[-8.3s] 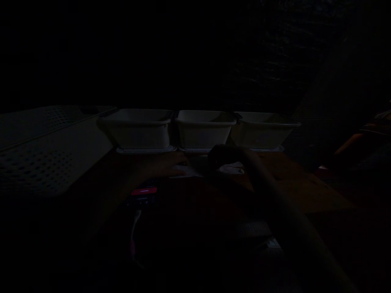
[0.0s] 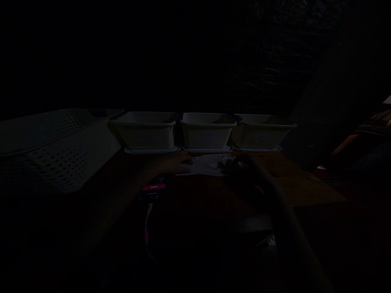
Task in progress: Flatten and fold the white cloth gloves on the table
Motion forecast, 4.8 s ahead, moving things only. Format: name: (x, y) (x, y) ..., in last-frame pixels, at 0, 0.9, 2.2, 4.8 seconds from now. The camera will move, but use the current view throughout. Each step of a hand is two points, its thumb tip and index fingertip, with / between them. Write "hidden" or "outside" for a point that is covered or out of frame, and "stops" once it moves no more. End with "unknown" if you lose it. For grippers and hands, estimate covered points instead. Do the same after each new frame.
right hand: (240, 167)/(235, 166) (239, 172)/(239, 177) (240, 175)/(243, 176) (241, 166)/(246, 163)

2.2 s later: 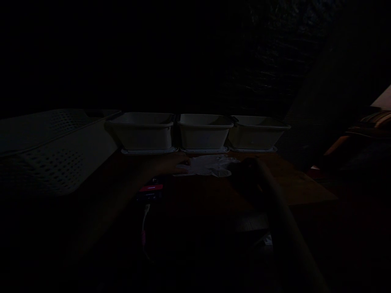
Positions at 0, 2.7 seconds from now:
right hand: (237, 175)/(240, 176) (238, 167)/(243, 163)

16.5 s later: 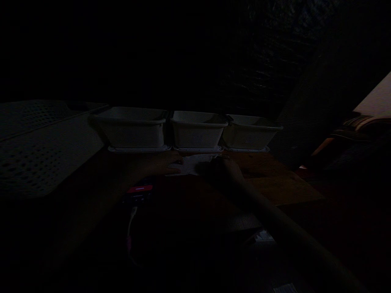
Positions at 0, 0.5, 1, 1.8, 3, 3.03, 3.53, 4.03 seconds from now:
left hand: (178, 169)/(183, 165) (179, 170)/(182, 165) (178, 170)/(182, 165) (179, 170)/(183, 165) (184, 163)/(189, 163) (184, 163)/(189, 163) (186, 166)/(188, 167) (181, 166)/(183, 167)
right hand: (216, 167)/(213, 166) (212, 167)/(210, 168) (205, 173)/(204, 168) (208, 172)/(207, 173) (210, 167)/(207, 166) (210, 167)/(207, 166) (210, 167)/(206, 166) (212, 165)/(210, 164)

